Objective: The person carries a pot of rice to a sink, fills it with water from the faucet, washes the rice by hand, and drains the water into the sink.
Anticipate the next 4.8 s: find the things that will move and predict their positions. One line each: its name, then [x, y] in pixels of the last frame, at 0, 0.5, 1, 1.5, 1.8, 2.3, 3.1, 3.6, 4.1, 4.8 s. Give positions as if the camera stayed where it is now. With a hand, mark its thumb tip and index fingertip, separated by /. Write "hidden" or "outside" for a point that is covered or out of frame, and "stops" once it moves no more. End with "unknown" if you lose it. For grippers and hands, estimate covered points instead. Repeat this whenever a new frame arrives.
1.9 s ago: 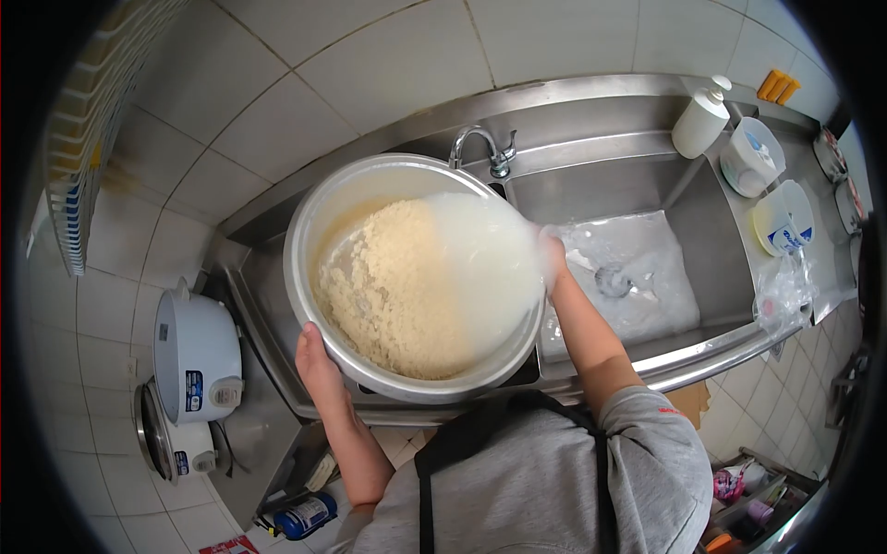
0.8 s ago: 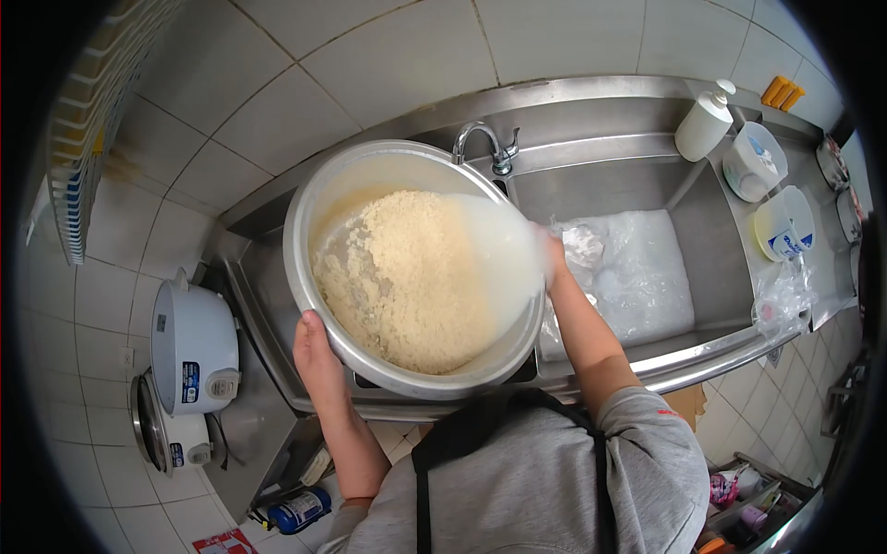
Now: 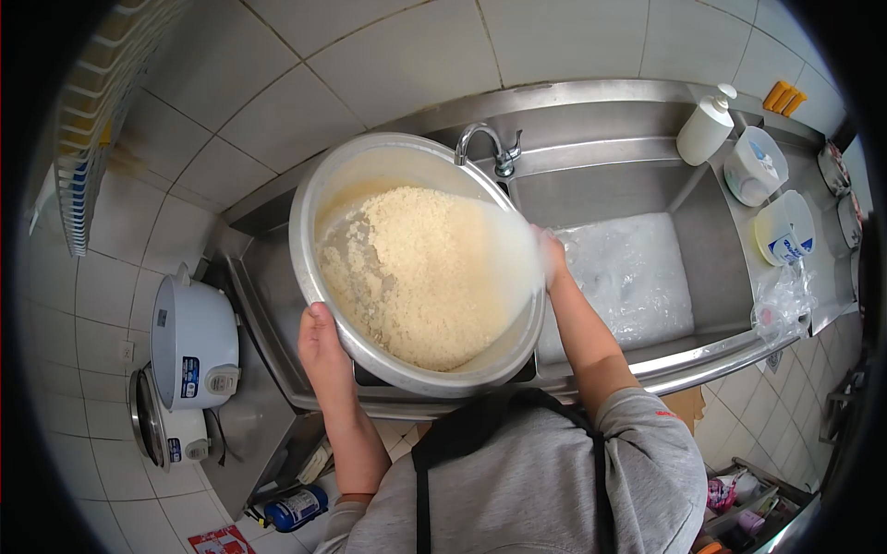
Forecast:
large metal pot of rice: [417, 266] [417, 265] [413, 270] [435, 287] [441, 286] stops
right hand: [537, 231]/[523, 230] [534, 228]/[526, 229] [543, 220]/[539, 224] [522, 145]/[518, 139] [520, 164]/[523, 160] [440, 189]/[442, 200] [409, 333]/[422, 332] [444, 249]/[453, 245] [453, 223]/[456, 227] [462, 352]/[464, 347]

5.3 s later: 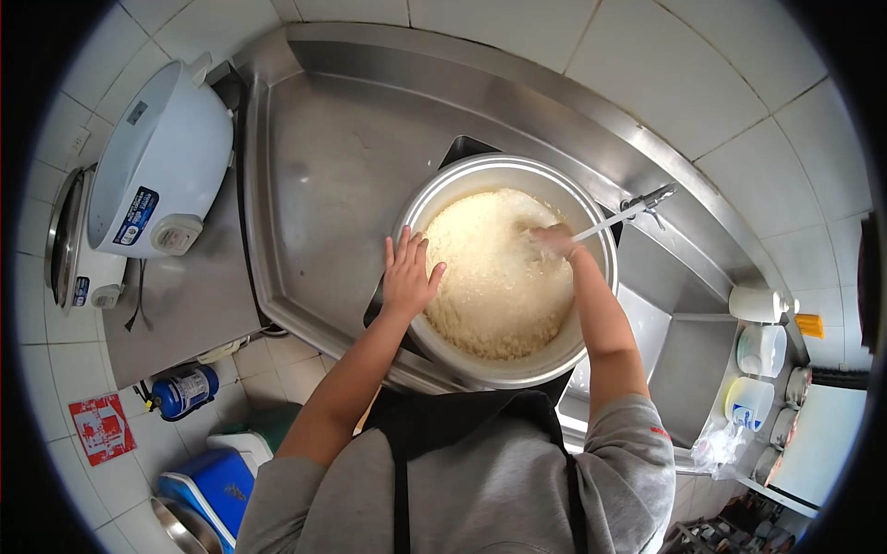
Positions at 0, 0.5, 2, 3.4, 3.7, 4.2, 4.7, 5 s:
right hand: [530, 237]/[536, 233] [516, 283]/[519, 285] [457, 216]/[437, 229] [417, 285]/[423, 270] [492, 346]/[477, 338] [550, 261]/[551, 239] [480, 277]/[474, 286] [442, 257]/[441, 251]

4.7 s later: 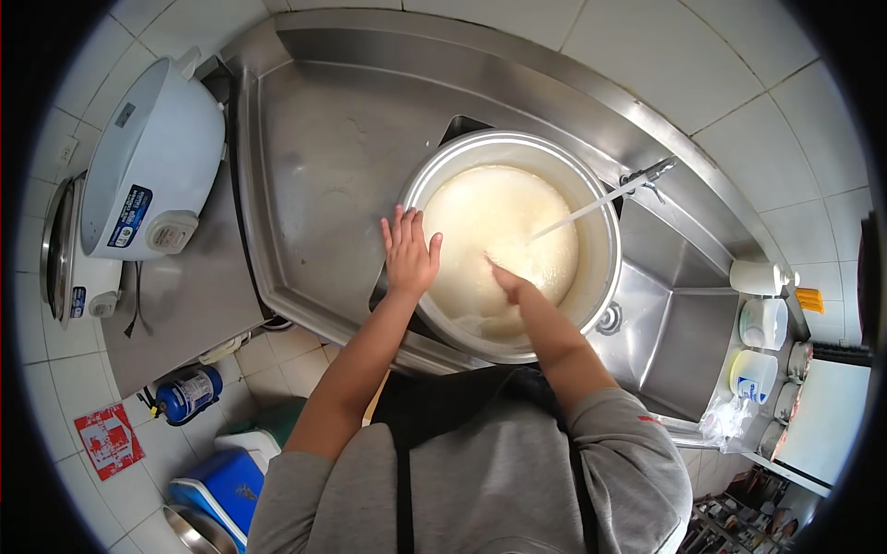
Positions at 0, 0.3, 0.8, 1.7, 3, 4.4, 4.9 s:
right hand: [485, 256]/[478, 266] [445, 237]/[444, 231] [547, 240]/[555, 229] [457, 308]/[453, 304] [427, 262]/[422, 246] [450, 260]/[441, 256] [549, 244]/[564, 236]

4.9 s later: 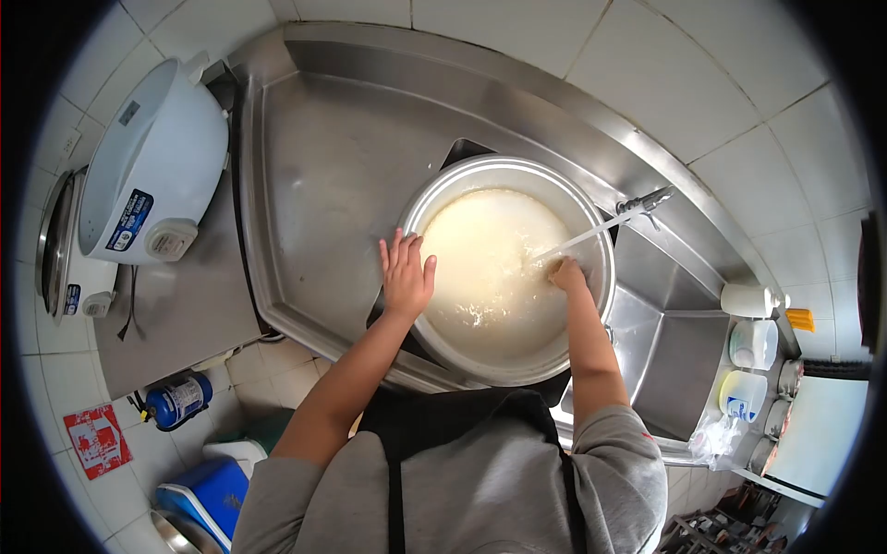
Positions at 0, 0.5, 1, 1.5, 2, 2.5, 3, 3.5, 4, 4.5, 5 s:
left hand: [431, 257]/[420, 238] [433, 257]/[422, 240] [430, 258]/[418, 239] [431, 257]/[417, 239] [432, 258]/[419, 240] [415, 292]/[402, 276] [427, 322]/[396, 298] [422, 316]/[398, 297] [423, 316]/[397, 298] [423, 317]/[397, 299] [421, 309]/[399, 304]
right hand: [544, 268]/[559, 260] [472, 319]/[469, 307] [465, 234]/[464, 213] [518, 275]/[531, 270] [439, 272]/[431, 273] [520, 250]/[518, 256] [538, 211]/[532, 205] [434, 270]/[425, 258] [499, 317]/[480, 309] [527, 249]/[531, 239] [489, 319]/[496, 313]

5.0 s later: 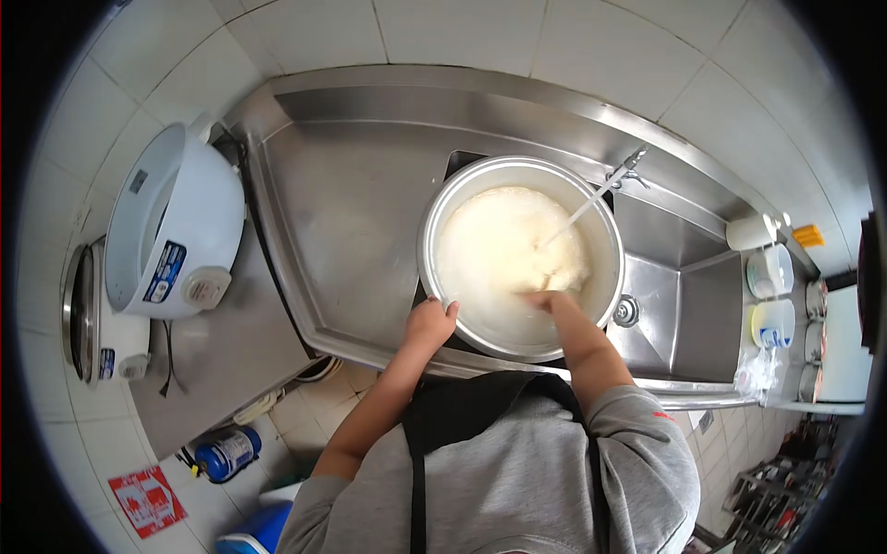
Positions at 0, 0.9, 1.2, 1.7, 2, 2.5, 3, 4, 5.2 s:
left hand: [454, 303]/[433, 305] [429, 280]/[442, 283] [430, 278]/[443, 281] [431, 269]/[441, 273] [429, 265]/[436, 271] [419, 250]/[423, 257] [453, 247]/[462, 247] [516, 240]/[513, 240] [525, 230]/[526, 231]
right hand: [516, 306]/[522, 301] [549, 209]/[547, 226] [556, 203]/[548, 207] [632, 198]/[629, 195] [656, 159]/[651, 157] [615, 230]/[616, 227] [631, 237]/[627, 239] [634, 243]/[621, 241] [615, 228]/[610, 232]

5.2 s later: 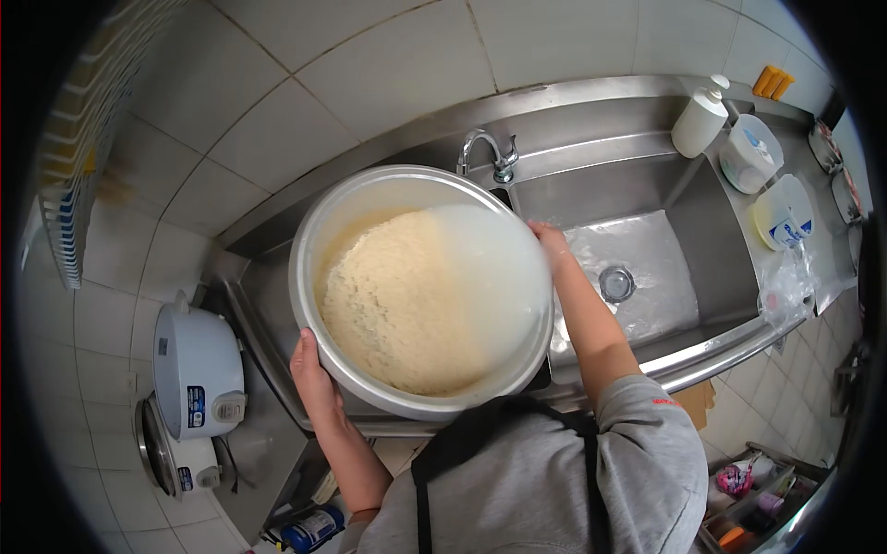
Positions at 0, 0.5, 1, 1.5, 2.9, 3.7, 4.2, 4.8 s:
left hand: [302, 329]/[323, 321] [303, 332]/[323, 321] [307, 342]/[326, 335] [316, 339]/[336, 339] [351, 347]/[336, 329] [369, 349]/[343, 325] [377, 352]/[345, 325] [379, 355]/[350, 321]
right hand: [527, 220]/[525, 228] [537, 222]/[533, 231] [540, 223]/[532, 232] [539, 223]/[532, 229] [543, 227]/[538, 230] stops

